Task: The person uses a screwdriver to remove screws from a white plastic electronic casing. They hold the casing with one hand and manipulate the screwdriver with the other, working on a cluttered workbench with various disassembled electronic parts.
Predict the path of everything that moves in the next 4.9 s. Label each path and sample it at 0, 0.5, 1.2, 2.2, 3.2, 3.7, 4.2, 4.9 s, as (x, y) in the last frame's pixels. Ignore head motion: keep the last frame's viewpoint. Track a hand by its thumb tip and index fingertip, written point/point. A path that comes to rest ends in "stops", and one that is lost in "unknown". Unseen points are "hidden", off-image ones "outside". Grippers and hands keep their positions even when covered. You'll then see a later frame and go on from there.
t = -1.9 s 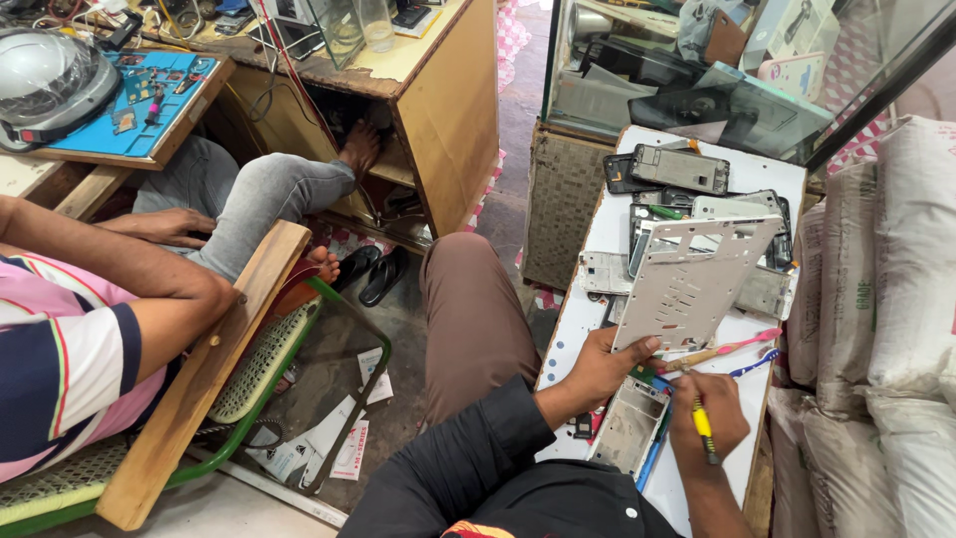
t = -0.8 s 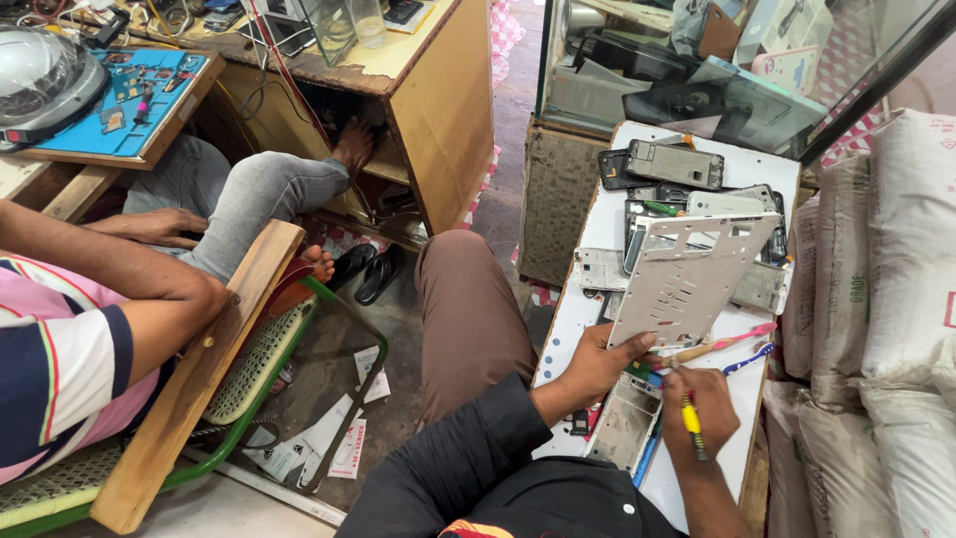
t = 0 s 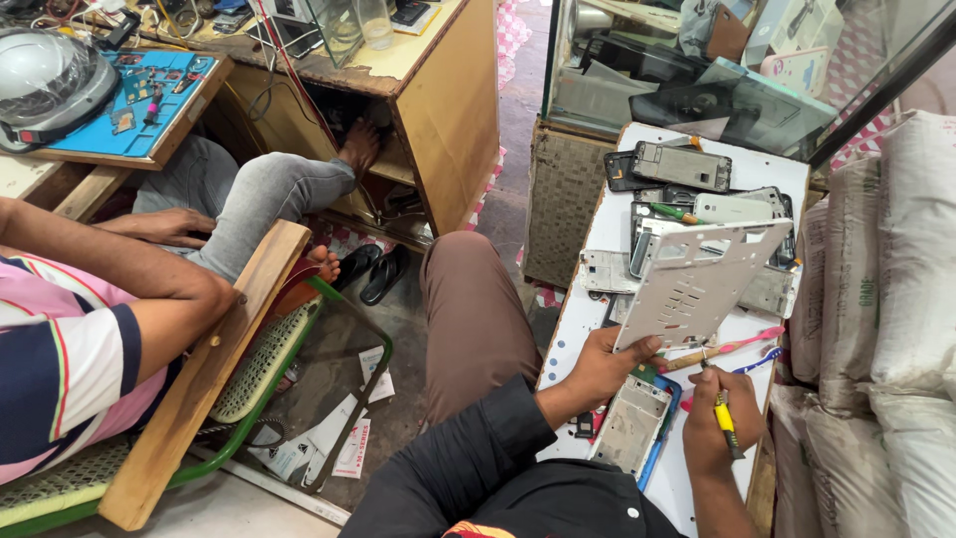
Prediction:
white plastic tablet casing: (696, 282) (699, 285) (726, 314) (714, 303) (710, 299) (699, 287) stops
yellow and black screwdriver: (724, 418) (719, 418) (703, 417) (695, 420) (710, 417) (712, 416) (706, 419) (700, 419)

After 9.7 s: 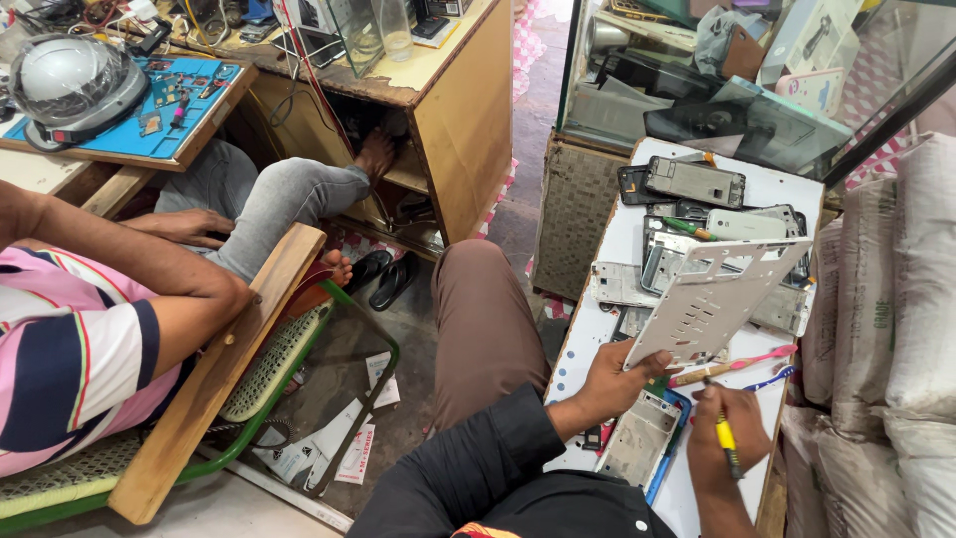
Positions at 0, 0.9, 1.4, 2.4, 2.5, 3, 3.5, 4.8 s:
white plastic tablet casing: (711, 300) (711, 299) (704, 297) (661, 285) (661, 284) (686, 301) (695, 282) (708, 295)
yellow and black screwdriver: (726, 435) (729, 436) (731, 434) (723, 439) (719, 441) (727, 437) (706, 433) (719, 434)
left hand: (666, 356)/(674, 351) (664, 356)/(674, 348) (662, 356)/(672, 350) (645, 352)/(656, 342) (646, 350)/(656, 341) (652, 356)/(657, 357) (654, 341)/(670, 336) (663, 356)/(671, 345)

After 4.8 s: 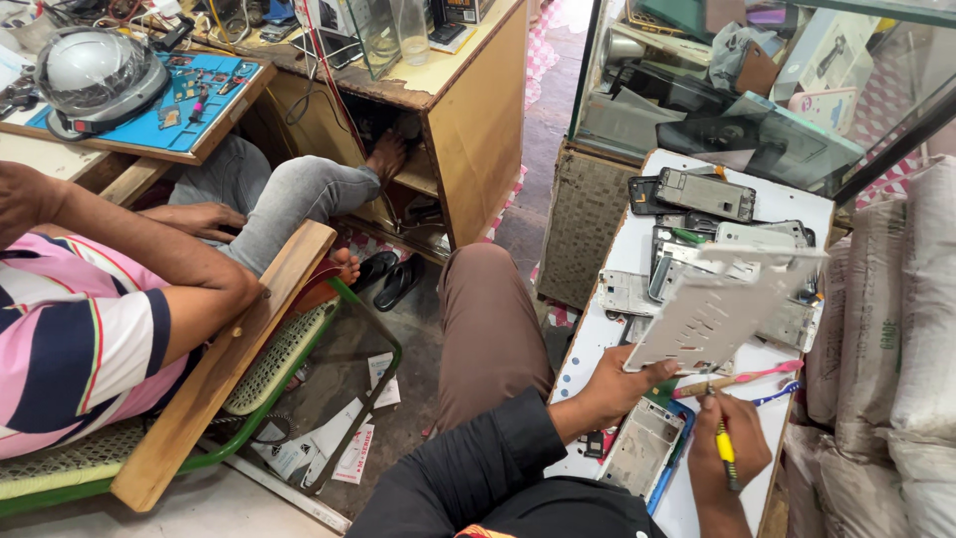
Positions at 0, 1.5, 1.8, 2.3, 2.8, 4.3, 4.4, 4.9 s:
white plastic tablet casing: (719, 308) (773, 375) (767, 358) (749, 333) (734, 314) (755, 333) (745, 323) (758, 339)
left hand: (671, 366)/(679, 356) (678, 382)/(699, 371) (673, 378)/(685, 372) (667, 366)/(681, 355) (665, 358)/(680, 351) (673, 368)/(685, 362) stops

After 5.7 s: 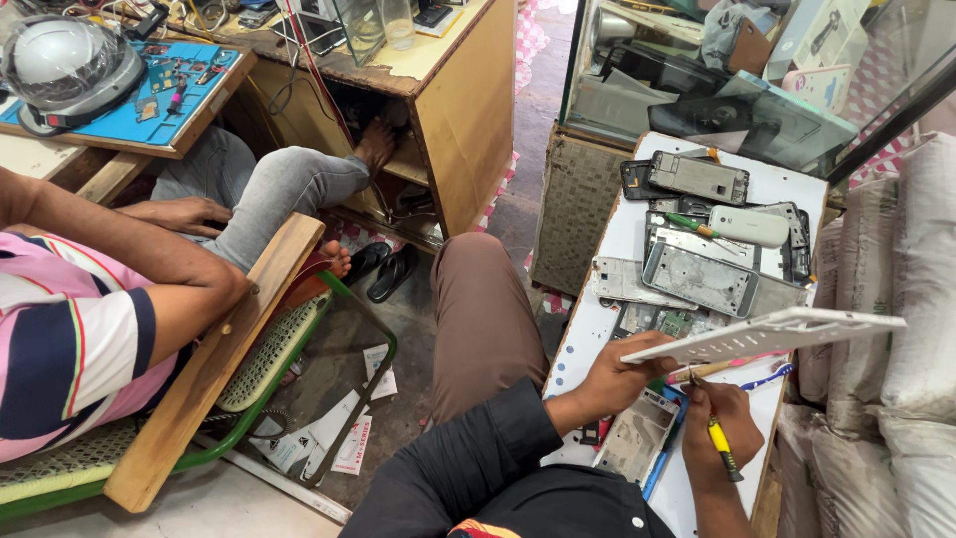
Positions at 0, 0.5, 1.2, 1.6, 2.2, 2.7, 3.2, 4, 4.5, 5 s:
white plastic tablet casing: (762, 335) (754, 326) (754, 327) (755, 328) (746, 318) (742, 322) (731, 313) (742, 328) (716, 311) (716, 317)
yellow and black screwdriver: (719, 438) (714, 433) (709, 438) (699, 441) (710, 436) (706, 439) (715, 435) (731, 434) (723, 429) (712, 440)
right hand: (695, 388)/(693, 383) (700, 384)/(699, 379) (694, 386)/(695, 382) (688, 390)/(691, 385) (697, 387)/(699, 379) (693, 388)/(695, 385) (703, 386)/(705, 381) (719, 383)/(720, 383) (713, 384)/(716, 377) (692, 392)/(696, 390)

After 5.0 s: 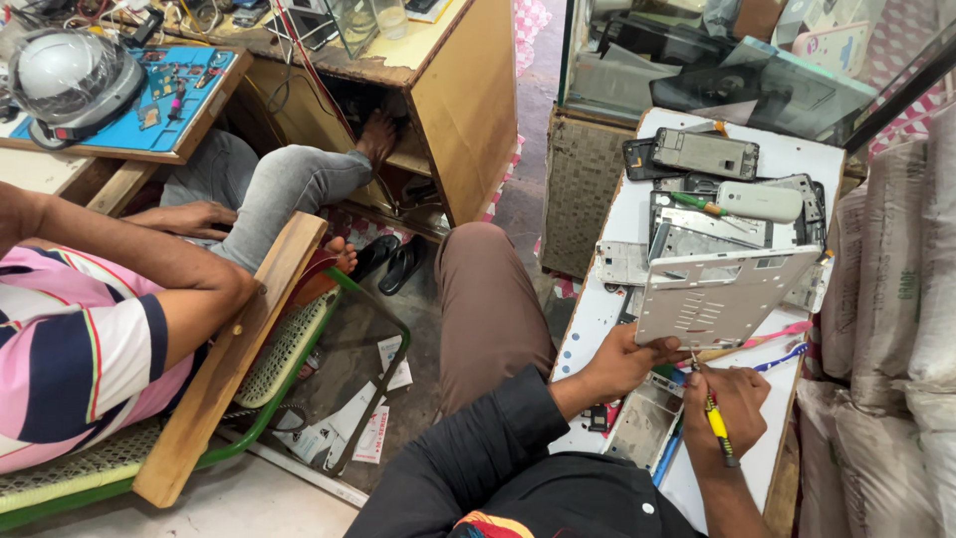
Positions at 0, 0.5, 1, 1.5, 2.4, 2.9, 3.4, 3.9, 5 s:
white plastic tablet casing: (721, 297) (729, 301) (772, 350) (766, 335) (762, 325) (745, 307) stops
yellow and black screwdriver: (717, 423) (726, 417) (734, 413) (716, 415) (708, 415) (734, 413) (732, 411) (717, 414) (719, 415)
left hand: (672, 345)/(685, 332) (662, 347)/(675, 342) (660, 357)/(700, 338) (653, 355)/(690, 339) (656, 353)/(684, 332) (668, 347)/(680, 334) (669, 344)/(678, 332) (669, 343)/(681, 331) (661, 346)/(677, 338)
right hand: (696, 375)/(700, 373) (712, 370)/(711, 369) (714, 364)/(715, 364) (701, 365)/(705, 365) stops

